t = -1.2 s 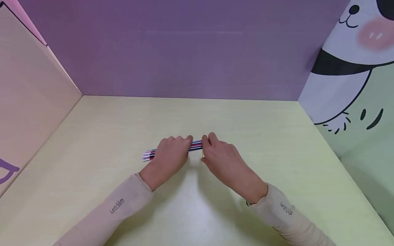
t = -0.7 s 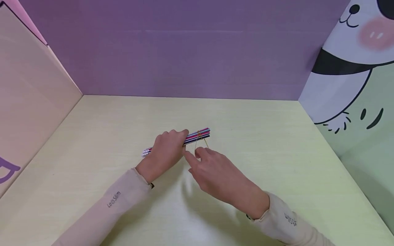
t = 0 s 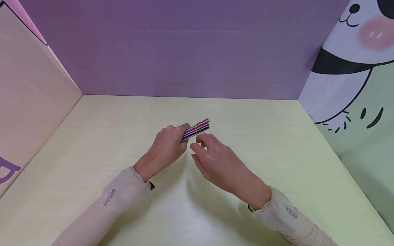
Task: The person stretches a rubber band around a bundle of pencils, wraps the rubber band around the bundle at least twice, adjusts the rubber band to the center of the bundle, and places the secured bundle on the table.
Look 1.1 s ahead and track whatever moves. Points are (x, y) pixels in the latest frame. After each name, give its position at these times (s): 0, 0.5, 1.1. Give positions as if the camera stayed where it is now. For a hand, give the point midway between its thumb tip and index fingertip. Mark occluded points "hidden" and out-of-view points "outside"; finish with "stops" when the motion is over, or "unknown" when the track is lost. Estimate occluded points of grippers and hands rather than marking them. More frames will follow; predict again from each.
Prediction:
bundle of colorful pencils: (180, 137) (180, 139) (184, 145)
yellow rubber band: (199, 130) (200, 131) (203, 141)
left hand: (180, 138) (181, 139) (186, 145)
right hand: (191, 152) (202, 132) (198, 140)

